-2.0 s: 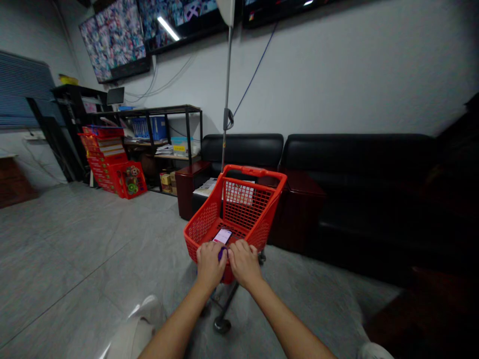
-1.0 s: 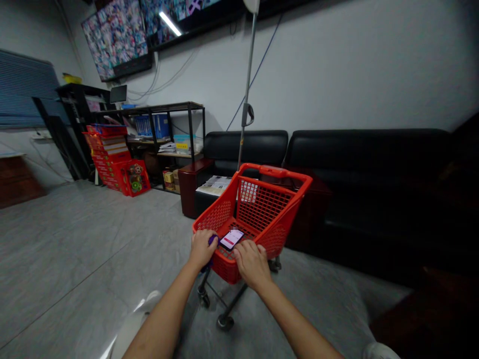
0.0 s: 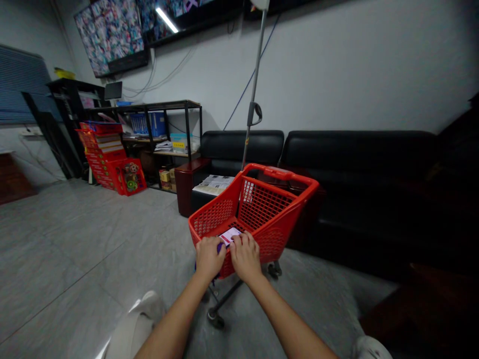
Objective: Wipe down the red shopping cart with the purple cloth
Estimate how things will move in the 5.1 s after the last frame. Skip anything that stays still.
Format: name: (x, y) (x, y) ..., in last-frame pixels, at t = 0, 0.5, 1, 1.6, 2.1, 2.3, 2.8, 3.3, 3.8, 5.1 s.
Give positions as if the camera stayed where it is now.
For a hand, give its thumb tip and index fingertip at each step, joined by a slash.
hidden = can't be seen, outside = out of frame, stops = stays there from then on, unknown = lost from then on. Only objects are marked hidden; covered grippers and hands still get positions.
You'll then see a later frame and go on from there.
red shopping cart: (251, 221) (250, 216) (253, 225) (259, 227) (265, 229) (264, 228) (264, 228) (265, 227) (263, 226) (248, 228)
purple cloth: (218, 248) (209, 257) (192, 257) (194, 249) (200, 242) (203, 249) (200, 248) (212, 244) (222, 243) (213, 237)
left hand: (222, 243)/(223, 243) (218, 245)/(221, 245) (205, 236)/(205, 235) (207, 233)/(206, 231) (207, 234)/(206, 232) (219, 233)/(216, 231) (215, 232)/(211, 230) (224, 233)/(220, 231) (238, 230)/(234, 228) (229, 225)/(226, 223)
right hand: (233, 243)/(233, 238) (241, 233)/(240, 235) (222, 238)/(225, 239) (239, 237)/(238, 240) (242, 238)/(241, 240) (242, 238)/(241, 240) (242, 237)/(241, 240) (249, 235)/(250, 234) (249, 233)/(248, 237) (251, 236)/(247, 237)

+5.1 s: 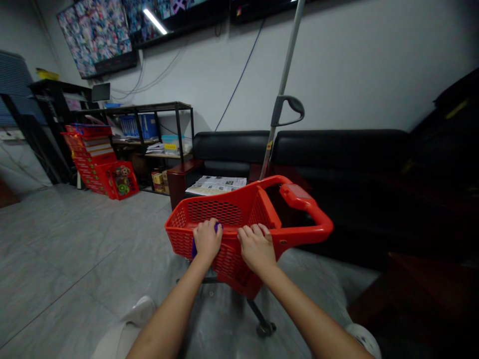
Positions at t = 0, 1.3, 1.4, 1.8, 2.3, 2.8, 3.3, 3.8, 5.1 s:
red shopping cart: (238, 227) (228, 228) (228, 229) (228, 228) (226, 226) (224, 225) (221, 224) (219, 224) (213, 221)
purple cloth: (204, 238) (229, 231) (229, 233) (227, 230) (219, 227) (216, 226) (225, 225) (235, 223) (234, 216)
left hand: (220, 226)/(218, 224) (231, 224)/(230, 221) (232, 225)/(230, 220) (228, 223)/(227, 219) (225, 219)/(224, 217) (220, 219)/(220, 216) (226, 219)/(226, 214) (237, 221)/(237, 212) (236, 216)/(235, 209)
right hand: (241, 235)/(238, 237) (247, 240)/(243, 224) (246, 241)/(243, 224) (241, 239)/(239, 223) (260, 230)/(258, 220) (257, 230)/(254, 221) (266, 227)/(266, 215) (263, 226)/(264, 218) (262, 222)/(259, 210)

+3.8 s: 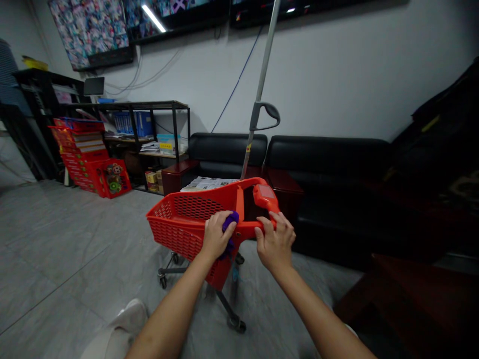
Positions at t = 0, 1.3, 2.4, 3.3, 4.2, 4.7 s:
red shopping cart: (214, 224) (208, 222) (212, 215) (215, 217) (221, 219) (222, 218)
purple cloth: (230, 224) (229, 217) (225, 218) (212, 219) (196, 229) (184, 233)
left hand: (232, 222)/(232, 213) (231, 217)/(230, 210) (229, 217)/(231, 211) (213, 216)/(214, 211) (213, 219)/(212, 211) (211, 209)/(209, 202)
right hand: (257, 228)/(258, 219) (256, 223)/(253, 211) (254, 216)/(246, 206) (254, 212)/(249, 201) (231, 216)/(236, 204) (235, 214)/(236, 202)

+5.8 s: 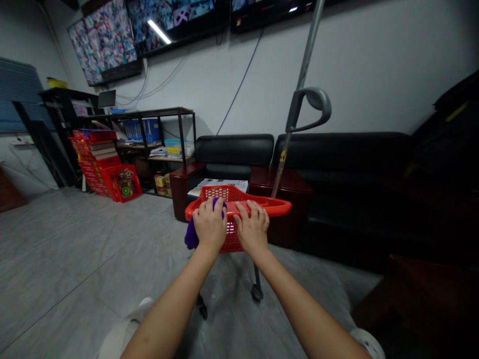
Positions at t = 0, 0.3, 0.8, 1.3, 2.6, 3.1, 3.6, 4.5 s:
red shopping cart: (230, 218) (228, 219) (228, 219) (227, 219) (222, 220) stops
purple cloth: (198, 228) (203, 213) (206, 213) (208, 217) (197, 209) (209, 207) (205, 204) (213, 207)
left hand: (222, 207)/(220, 198) (211, 208)/(209, 198) (219, 211)/(216, 199) (232, 208)/(230, 197) (212, 200)/(210, 191) (218, 204)/(214, 192) (215, 200)/(213, 191) (218, 209)/(217, 200)
right hand: (236, 215)/(238, 203) (238, 215)/(238, 203) (239, 217)/(240, 203) (240, 218)/(241, 202) (240, 218)/(239, 208) (246, 219)/(249, 209) (241, 221)/(242, 210) (237, 225)/(238, 211)

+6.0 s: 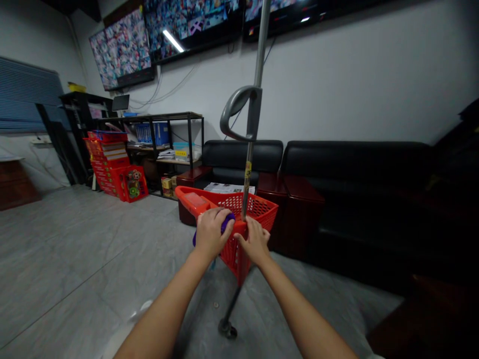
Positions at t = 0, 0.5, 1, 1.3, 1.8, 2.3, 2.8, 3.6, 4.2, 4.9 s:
red shopping cart: (234, 225) (239, 230) (241, 235) (245, 237) (243, 238) (244, 243) (242, 241) (239, 241) stops
purple cloth: (223, 222) (196, 219) (195, 224) (196, 234) (199, 239) (205, 241) (202, 242) (211, 245) (209, 244) (203, 244)
left hand: (233, 220)/(231, 212) (202, 220)/(199, 211) (206, 228)/(205, 220) (215, 237)/(222, 229) (240, 227)/(230, 224) (242, 231)/(234, 229) (236, 227)/(229, 228) (244, 234)/(238, 232) (241, 235)/(236, 234) (234, 230)/(230, 231)
right hand: (235, 231)/(243, 216) (216, 234)/(222, 220) (219, 234)/(221, 220) (222, 240)/(220, 222) (239, 243)/(240, 230) (237, 247)/(238, 233) (236, 247)/(236, 231) (250, 240)/(247, 239) (245, 240)/(243, 238) (254, 245)/(250, 240)

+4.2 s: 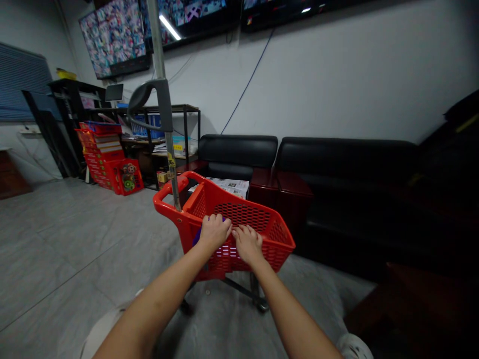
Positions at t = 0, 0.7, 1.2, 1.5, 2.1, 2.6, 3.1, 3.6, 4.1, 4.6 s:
red shopping cart: (227, 231) (226, 230) (225, 230) (223, 229) (219, 225) (219, 225) (218, 223) stops
purple cloth: (200, 234) (194, 234) (190, 231) (203, 235) (206, 238) (210, 240) (200, 236) (199, 234) (216, 234) (220, 245)
left hand: (230, 227)/(226, 226) (223, 221)/(220, 222) (221, 221)/(216, 221) (232, 228)/(228, 226) (234, 228)/(230, 228) (237, 230)/(234, 229) (230, 227)/(227, 226) (227, 226)/(226, 224) (235, 232)/(233, 229) (232, 231)/(231, 229)
right hand: (234, 231)/(232, 229) (242, 236)/(239, 231) (241, 236)/(238, 230) (244, 238)/(241, 229) (246, 240)/(243, 232) (250, 243)/(247, 237) (249, 243)/(245, 239) (248, 243)/(246, 238) (251, 246)/(249, 243) (246, 245)/(243, 248)

